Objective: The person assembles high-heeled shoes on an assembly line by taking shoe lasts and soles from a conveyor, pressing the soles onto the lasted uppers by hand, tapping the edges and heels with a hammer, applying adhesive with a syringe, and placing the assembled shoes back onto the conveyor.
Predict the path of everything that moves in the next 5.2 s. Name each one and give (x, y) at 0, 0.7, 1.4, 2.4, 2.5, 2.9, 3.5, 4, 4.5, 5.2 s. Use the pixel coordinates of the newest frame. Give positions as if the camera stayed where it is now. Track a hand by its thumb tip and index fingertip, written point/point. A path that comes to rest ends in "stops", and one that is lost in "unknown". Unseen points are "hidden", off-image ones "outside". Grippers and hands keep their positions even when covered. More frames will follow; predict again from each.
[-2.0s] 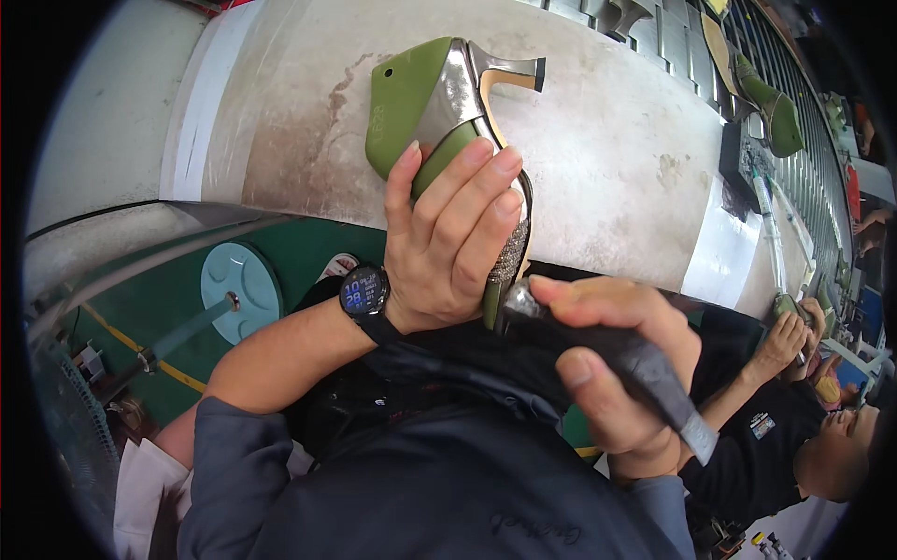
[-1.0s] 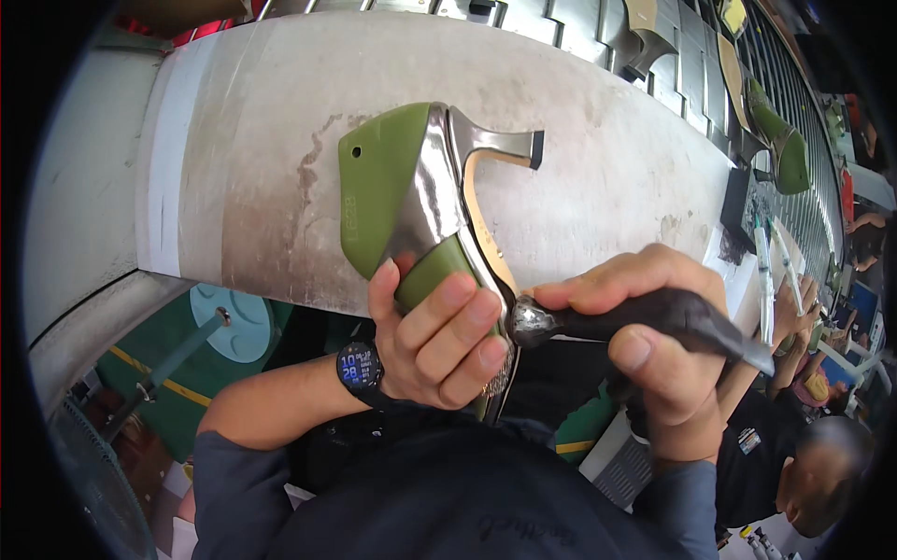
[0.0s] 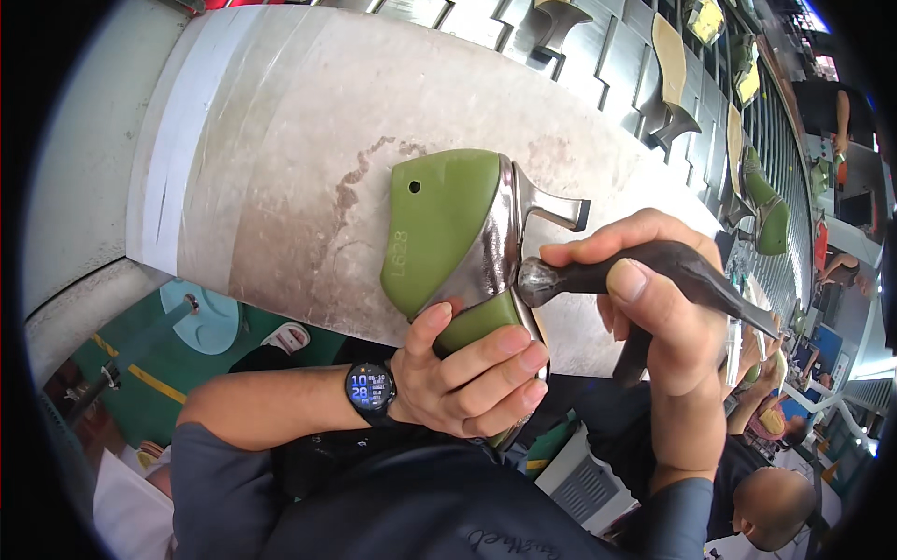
green last with silver high-heeled shoe: (469, 263) (453, 237) (446, 210) (450, 209) (455, 215) (435, 221) (694, 104) stops
cobbler's hammer: (652, 269) (647, 273) (698, 429) (644, 384) (637, 326) (646, 295) stops
green last with rhinestone-strap upper: (747, 77) (747, 77) (747, 77) (747, 77) (747, 77) (747, 77) (747, 77) (747, 77) (747, 77) (804, 117)
tan sole with silver heel: (734, 151) (734, 151) (734, 151) (734, 151) (734, 151) (734, 151) (734, 151) (731, 158) (766, 92) (820, 166)
left hand: (520, 383)/(537, 381) (519, 367)/(521, 356) (525, 368)/(527, 346) (537, 373)/(538, 335) (530, 385)/(527, 340) (142, 225)/(392, 104) outside (598, 239)/(615, 224) (589, 244)/(612, 225) (617, 230)/(662, 193)
right hand: (613, 269)/(582, 255) (613, 259)/(575, 256) (735, 440)/(728, 404) (606, 378)/(611, 344) (634, 302)/(650, 271) (671, 313)/(561, 268) (708, 69)/(705, 77) (724, 200)/(732, 190) (762, 95)/(775, 112) (819, 161)/(800, 160)

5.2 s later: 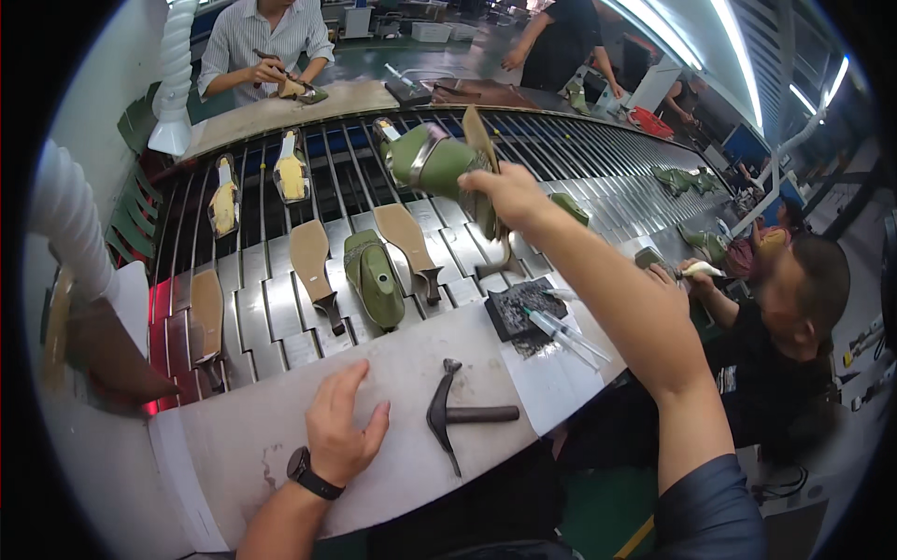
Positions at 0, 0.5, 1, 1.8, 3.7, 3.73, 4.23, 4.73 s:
green last with rhinestone-strap upper: (435, 162) (214, 465) (228, 463) (253, 451) outside outside outside outside
tan sole with silver heel: (485, 161) (350, 409) (349, 410) (431, 464) outside outside outside (409, 550)
left hand: (385, 404)/(376, 369) (258, 489)/(233, 456) (211, 482)/(195, 435) (226, 446)/(225, 405) outside/(338, 545) outside/(338, 546) outside/(337, 552) outside/(337, 495)
right hand: (463, 176)/(470, 185) (339, 394)/(333, 405) (361, 431)/(372, 465) (510, 521)/(487, 482) outside outside outside outside/(404, 553)

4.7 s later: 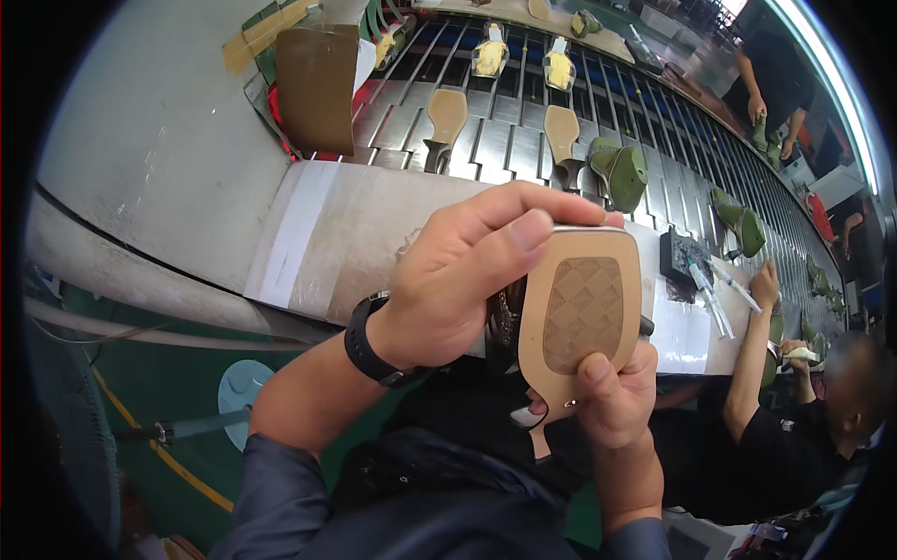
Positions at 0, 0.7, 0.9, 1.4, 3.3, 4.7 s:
green last with rhinestone-strap upper: (507, 308) (535, 285) (521, 300) (454, 330) (430, 290) (457, 307)
tan sole with silver heel: (577, 322) (612, 270) (580, 312) (489, 388) (385, 328) (469, 330)
left hand: (543, 215)/(593, 203) (584, 201)/(604, 148) (542, 261)/(583, 187) (463, 344)/(448, 314) (342, 209)/(330, 216) (399, 157)/(465, 228)
right hand: (595, 350)/(548, 341) (636, 270)/(583, 267) (605, 326)/(554, 333) (499, 417)/(498, 424) (429, 349)/(453, 346) (518, 359)/(540, 297)

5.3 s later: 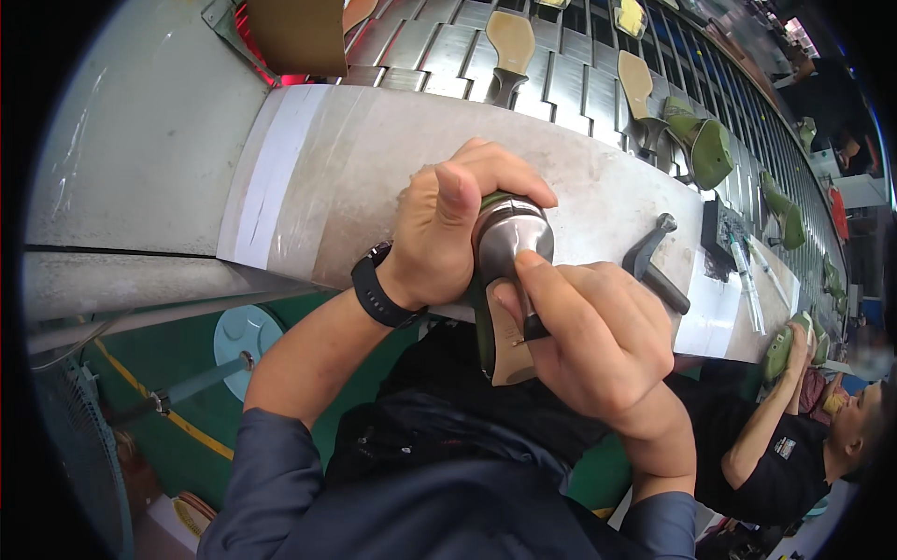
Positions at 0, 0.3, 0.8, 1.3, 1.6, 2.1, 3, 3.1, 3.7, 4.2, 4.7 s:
green last with rhinestone-strap upper: (493, 266) (486, 264) (499, 263) (513, 267) (514, 266) (513, 268) (528, 268) (524, 266) (519, 268) (514, 247) (509, 248)
tan sole with silver heel: (510, 315) (503, 313) (536, 278) (554, 279) (556, 277) (556, 278) (571, 273) (569, 276) (562, 270) (515, 283) (509, 288)
left hand: (438, 172)/(539, 201) (433, 177)/(537, 203) (560, 94)/(575, 144) (595, 129)/(586, 149) (594, 126)/(576, 163) (589, 122)/(569, 155) (601, 125)/(585, 147) (599, 124)/(584, 147) (595, 123)/(577, 152) (453, 308)/(441, 207) (476, 295)/(469, 258)
right hand: (527, 281)/(531, 251) (519, 275)/(524, 245) (538, 179)/(567, 152) (546, 194)/(574, 229) (547, 213)/(583, 246) (545, 238)/(594, 268) (550, 195)/(572, 235) (554, 198)/(570, 228) (530, 260)/(544, 216) (542, 290)/(566, 214) (518, 280)/(545, 265)

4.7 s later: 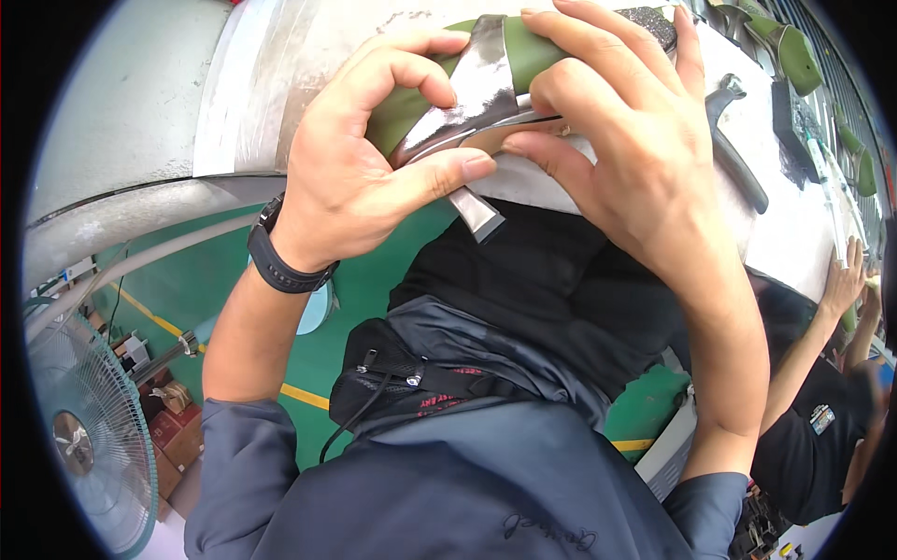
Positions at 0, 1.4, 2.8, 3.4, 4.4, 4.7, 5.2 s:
cobbler's hammer: (726, 140) (726, 140) (726, 140) (726, 140) (700, 149) (737, 218) (768, 157)
green last with rhinestone-strap upper: (505, 77) (561, 76) (540, 289) (562, 89) (613, 69) (610, 62) (613, 62)
tan sole with silver heel: (512, 136) (567, 134) (606, 292) (578, 153) (645, 94) (653, 76) (665, 75)
left hand: (465, 151)/(446, 96) (563, 68)/(559, 31) (546, 365)/(548, 239) (530, 153)/(577, 21) (640, 117)/(609, 8) (643, 98)/outside (617, 134)/(672, 13)
right hand: (528, 127)/(562, 96) (546, 248)/(536, 227) (530, 363)/(520, 317) (569, 220)/(558, 209) (721, 189)/(719, 125) (702, 194)/(727, 137) (734, 136)/(719, 90)

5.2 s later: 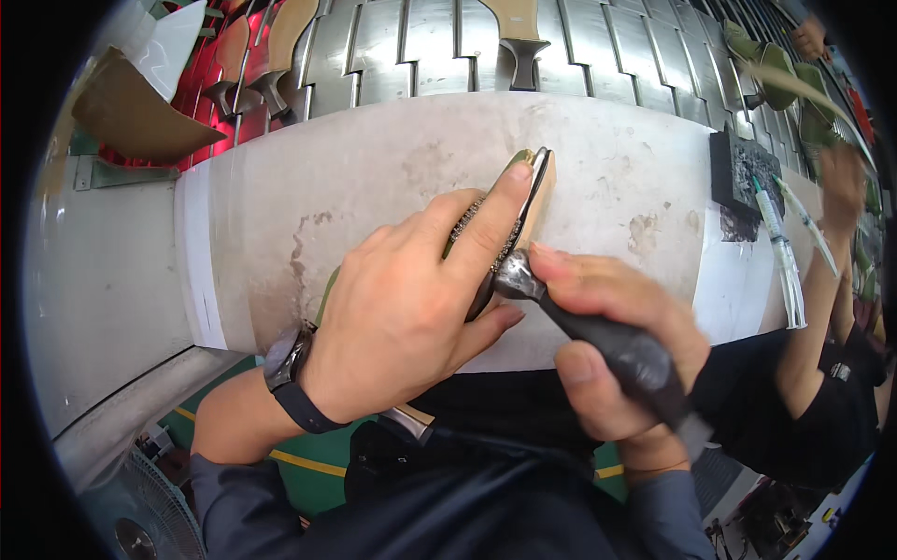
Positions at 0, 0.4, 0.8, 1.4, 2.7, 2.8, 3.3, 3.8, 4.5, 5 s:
cobbler's hammer: (617, 350) (649, 255) (638, 257) (502, 433) (432, 444) (434, 447) (623, 367) (637, 187) hidden hidden
green last with rhinestone-strap upper: (462, 252) (466, 253) (466, 258) (467, 274) (454, 273) (452, 272) (448, 276) (439, 254) (351, 486) (335, 492)
tan sole with silver heel: (526, 238) (516, 259) (509, 270) (502, 281) (460, 335) (463, 331) (487, 294) (477, 269) (499, 532) outside
left hand: (490, 307)/(520, 159) (484, 321)/(508, 167) (484, 319)/(504, 162) (479, 321)/(489, 150) (463, 289)/(449, 237) (464, 285)/(449, 232) (490, 313)/(481, 185) (476, 279)/(434, 171) (516, 504)/(497, 556) (473, 518)/outside
right hand: (565, 347)/(567, 271) (584, 259)/(586, 202) (579, 254)/(573, 203) (470, 388)/(478, 356) (422, 430)/(416, 389) (421, 426)/(409, 387) (587, 333)/(581, 267) (605, 132)/(579, 128) outside unknown

